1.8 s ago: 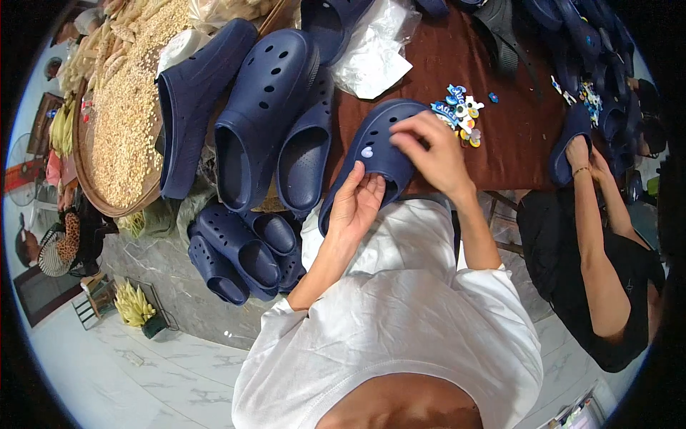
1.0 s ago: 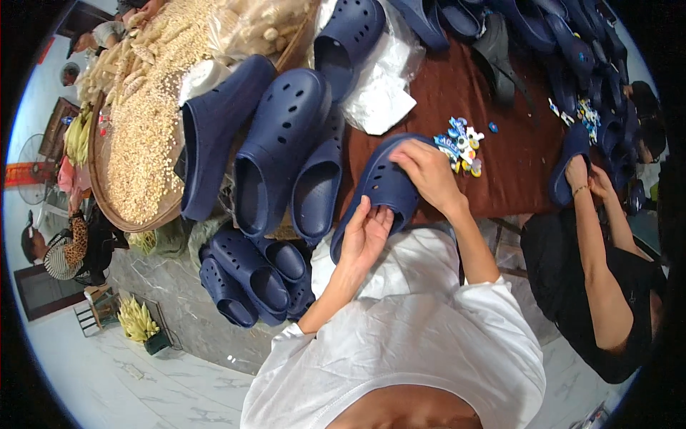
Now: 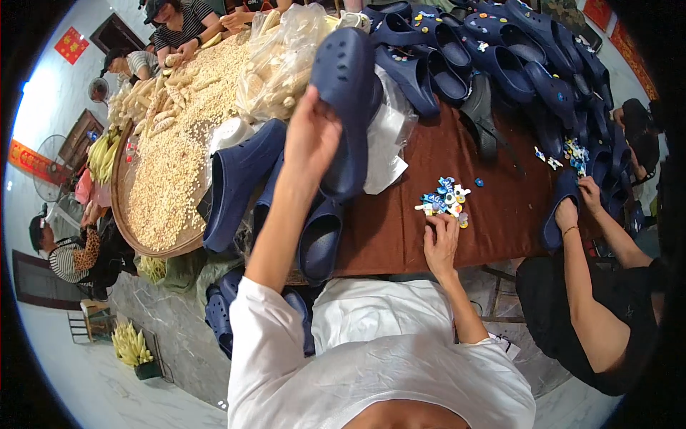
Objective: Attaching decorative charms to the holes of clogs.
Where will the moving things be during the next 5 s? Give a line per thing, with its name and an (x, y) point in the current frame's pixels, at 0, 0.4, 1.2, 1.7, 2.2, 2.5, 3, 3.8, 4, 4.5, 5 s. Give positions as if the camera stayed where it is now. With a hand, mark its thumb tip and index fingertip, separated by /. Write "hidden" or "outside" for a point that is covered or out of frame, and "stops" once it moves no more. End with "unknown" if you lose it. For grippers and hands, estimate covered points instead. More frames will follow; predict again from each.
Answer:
navy blue clog: (343, 107) (321, 72) (323, 92) stops
navy blue clog: (408, 78) (408, 78) (408, 78) (403, 76) (418, 122) (401, 191) (391, 220) (383, 228) (381, 232) stops
white figure charm: hidden hidden hidden hidden (432, 97) (426, 155) (415, 196) (413, 207) (419, 215) hidden hidden
yellow sunflower charm: hidden hidden hidden hidden (423, 91) (417, 141) (412, 177) (408, 192) (403, 199) (406, 202) (410, 203)
small grey-blue charm: hidden hidden hidden hidden hidden (404, 137) (398, 174) (394, 186) (389, 194) stops
pink lollipop charm: hidden hidden hidden hidden hidden (396, 142) (389, 182) (383, 195) (377, 204) stops
pastel circles charm: hidden hidden hidden hidden hidden (390, 157) (379, 204) (372, 219) (366, 228) stops
pink lollipop charm: hidden hidden hidden hidden hidden (394, 163) (379, 214) (372, 230) (365, 240) stops
left hand: (312, 88)/(321, 88) (295, 46)/(306, 46) (396, 247)/(395, 219) (395, 258)/(398, 238) (389, 253)/(394, 237) (362, 238)/(365, 225) (382, 255)/(388, 242) (393, 220)/(403, 214) (389, 235)/(394, 225) (391, 237)/(398, 229) (391, 241)/(397, 235)
right hand: (430, 228)/(433, 219) (428, 229)/(429, 220) (431, 153)/(436, 136) (422, 116)/(430, 99) (407, 163)/(418, 151) (393, 255)/(400, 243) (392, 284)/(396, 278) (411, 214)/(419, 210) (418, 219)/(422, 217) (409, 209)/(415, 193) (396, 200)/(411, 198)

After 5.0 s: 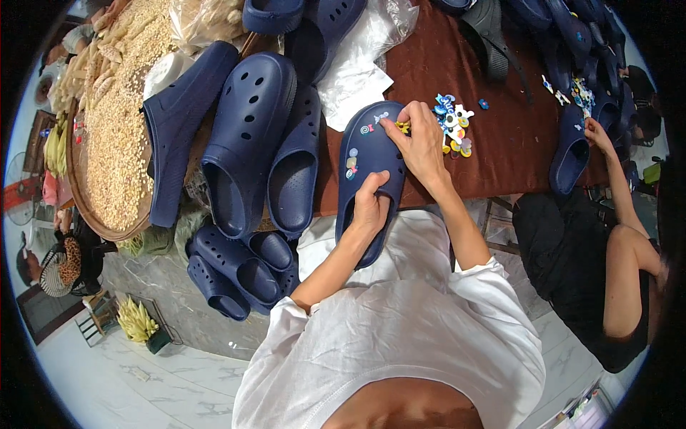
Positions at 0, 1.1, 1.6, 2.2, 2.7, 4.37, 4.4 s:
navy blue clog: (371, 175) (363, 185) (363, 185) (368, 183) (364, 186) stops
pink lollipop charm: (367, 129) (378, 138) (379, 138) (379, 138) (380, 139) hidden hidden
pastel circles charm: (352, 159) (355, 163) (356, 163) (356, 162) (356, 165) (365, 169) (365, 169)
pink lollipop charm: (350, 173) (350, 175) (351, 175) (352, 175) (352, 178) (363, 180) (363, 181)
left hand: (382, 174)/(388, 166) (380, 184)/(386, 165) (379, 186)/(384, 161) (381, 188)/(385, 163) (381, 195)/(385, 164) (364, 193)/(370, 171) (364, 193)/(371, 170)
right hand: (385, 123)/(404, 120) (387, 140)/(392, 134) (387, 135)/(396, 130) (421, 115)/(434, 122) (374, 144)/(380, 130) (376, 168)/(370, 157) (375, 168)/(370, 157)

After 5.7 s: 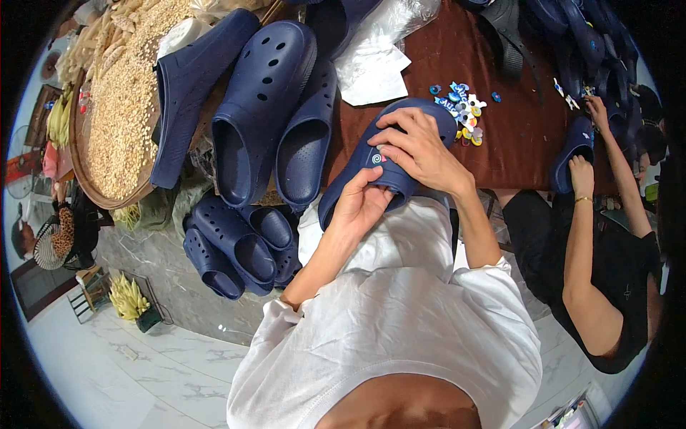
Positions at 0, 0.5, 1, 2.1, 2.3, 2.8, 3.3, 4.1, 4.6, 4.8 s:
navy blue clog: (381, 161) (381, 161) (383, 163) (377, 163) (388, 160) (384, 158) (384, 159) (389, 142) (403, 8) outside
left hand: (379, 170)/(382, 152) (379, 170)/(384, 151) (384, 171)/(387, 151) (387, 170)/(390, 150) (383, 167)/(385, 150) (377, 166)/(380, 156) (377, 165)/(382, 156) (387, 144)/(394, 139) outside outside
right hand: (386, 152)/(379, 142) (383, 152)/(383, 147) (389, 152)/(391, 148) (417, 119)/(419, 120) (458, 98)/(456, 95) (394, 158)/(389, 141) (387, 136)/(386, 132) (451, 137)/(455, 129) (426, 148)/(425, 143) (424, 150)/(423, 144)

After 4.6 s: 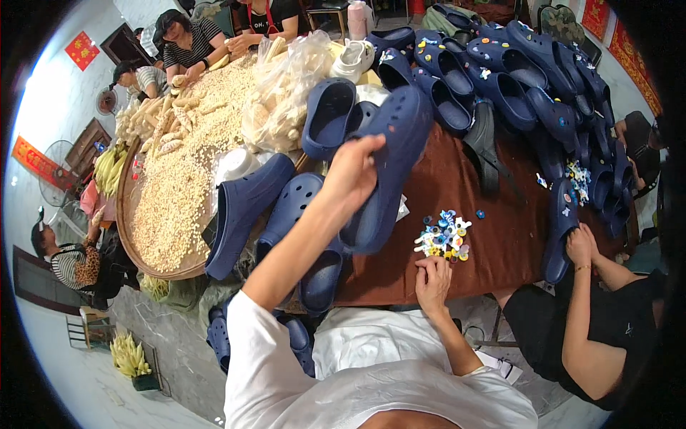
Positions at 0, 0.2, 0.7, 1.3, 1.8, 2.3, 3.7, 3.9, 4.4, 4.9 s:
navy blue clog: (388, 166) (387, 111) (375, 89) (393, 100) (407, 115) stops
navy blue clog: (445, 103) (445, 103) (445, 103) (445, 103) (445, 103) (440, 99) (411, 239) (395, 266) (383, 290) (382, 286)
pink lollipop charm: hidden hidden hidden hidden hidden hidden (411, 182) (395, 214) (405, 247) (403, 243)
pink lollipop charm: hidden hidden hidden hidden hidden hidden (397, 188) (378, 226) (379, 254) (379, 248)
left hand: (383, 139)/(392, 132) (390, 83)/(390, 78) (398, 85)/(379, 71) (416, 116)/(416, 112) (425, 195)/(424, 178) (407, 244)/(410, 228) (385, 266)/(384, 249) (394, 300)/(365, 264) (371, 327)/(354, 289) (367, 318)/(354, 282)
right hand: (422, 268)/(421, 264) (420, 270)/(419, 265) (419, 273)/(418, 266) (418, 274)/(416, 267) (446, 202)/(445, 195) (452, 138)/(452, 126) (423, 299)/(432, 294) (405, 329)/(412, 323) (429, 260)/(431, 256) (395, 193)/(408, 188)

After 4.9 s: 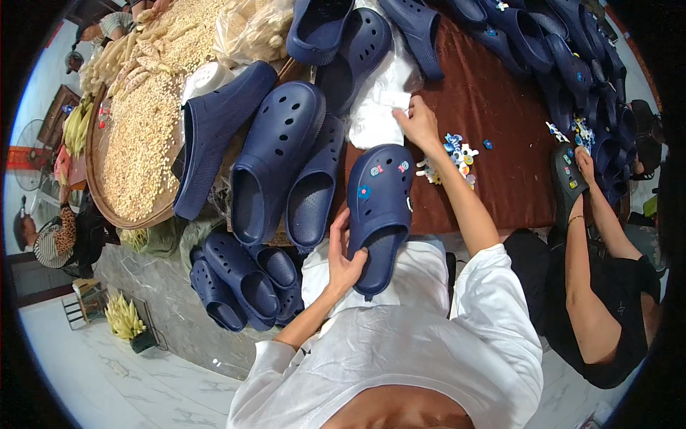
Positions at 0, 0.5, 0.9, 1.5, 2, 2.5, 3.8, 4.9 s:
navy blue clog: (379, 214) (387, 196) (387, 196) (387, 196) (387, 196) (387, 196) (374, 196) (375, 198)
white paper sheet: (378, 120) (382, 96) (394, 81) hidden hidden hidden hidden hidden
clear plastic bag: (392, 73) (392, 73) (392, 73) (404, 70) (395, 70) (402, 75) (381, 99) (381, 99)
round black-and-white charm: (409, 204) (414, 182) (414, 182) (414, 182) (414, 182) (414, 182) (404, 192) (417, 186)
pink lollipop charm: (403, 166) (413, 147) (413, 147) (413, 147) (413, 147) (413, 147) (402, 158) (403, 158)
pink lollipop charm: (376, 169) (387, 148) (387, 148) (387, 148) (387, 148) (387, 148) (375, 157) (375, 157)
left hand: (363, 251)/(347, 209) (373, 172)/(367, 131) (379, 92)/(375, 87) (389, 81)/(391, 78) (384, 86)/(384, 84) (387, 105)/(382, 95) (400, 201)/(398, 191) (397, 199)/(395, 192)
right hand: (394, 110)/(407, 107) (398, 88)/(400, 91) (396, 83)/(395, 82) (380, 61)/(382, 62) (389, 92)/(391, 95) (386, 76)/(383, 75) (402, 190)/(410, 191) (424, 177)/(418, 184)

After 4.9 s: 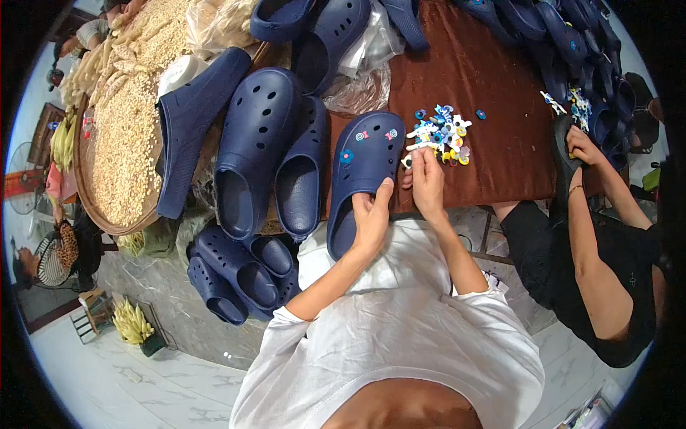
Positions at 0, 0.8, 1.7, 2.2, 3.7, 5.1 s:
navy blue clog: (364, 178) (362, 180) (367, 180) (366, 182) (364, 193) (366, 191)
left hand: (387, 178)/(385, 170) (386, 179)/(384, 171) (389, 192)/(388, 188) (378, 185)/(381, 168) (374, 203)/(379, 174) (364, 193)/(367, 173)
right hand: (415, 152)/(409, 160) (391, 142)/(392, 127) (400, 136)/(414, 146) (389, 138)/(395, 129) (366, 147)/(375, 140) (359, 179)/(363, 160)

